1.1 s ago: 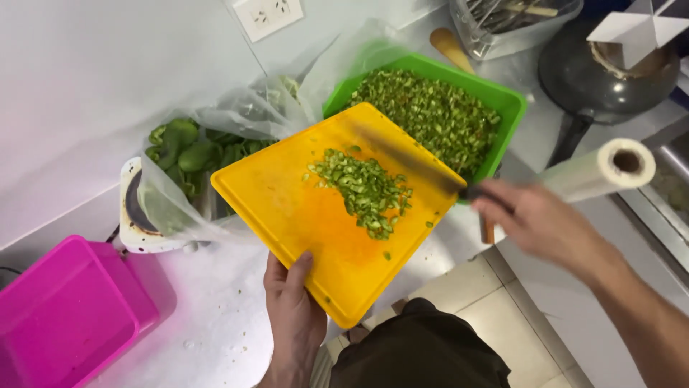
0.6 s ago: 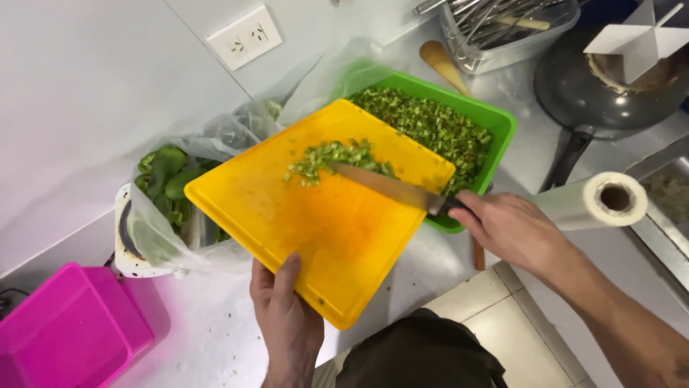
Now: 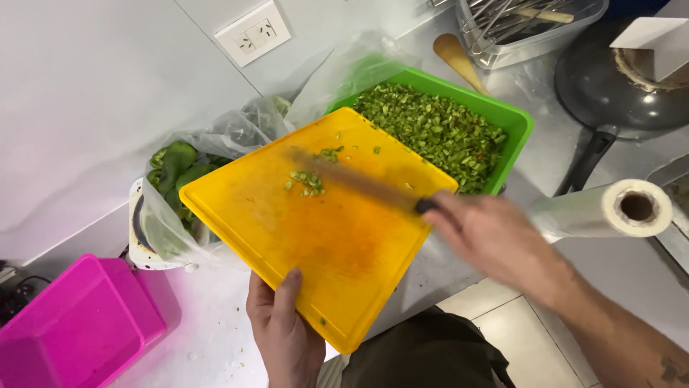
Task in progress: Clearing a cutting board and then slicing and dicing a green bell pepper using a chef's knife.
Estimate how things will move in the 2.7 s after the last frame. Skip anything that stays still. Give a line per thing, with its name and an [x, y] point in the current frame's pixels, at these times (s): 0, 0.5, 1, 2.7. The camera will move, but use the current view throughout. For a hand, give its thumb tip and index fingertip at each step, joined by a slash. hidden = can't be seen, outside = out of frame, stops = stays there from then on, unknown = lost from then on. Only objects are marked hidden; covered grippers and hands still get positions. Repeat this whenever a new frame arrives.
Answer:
yellow cutting board: [321, 222] [320, 235] [288, 233] [273, 378]
black-handled chef's knife: [382, 192] [427, 160] [415, 207] [404, 179]
left hand: [293, 271]/[289, 254] [296, 289]/[286, 268] [264, 302]/[249, 278] outside
right hand: [428, 217]/[430, 219] [448, 181]/[463, 191] [470, 228]/[482, 235] [432, 208]/[449, 202]

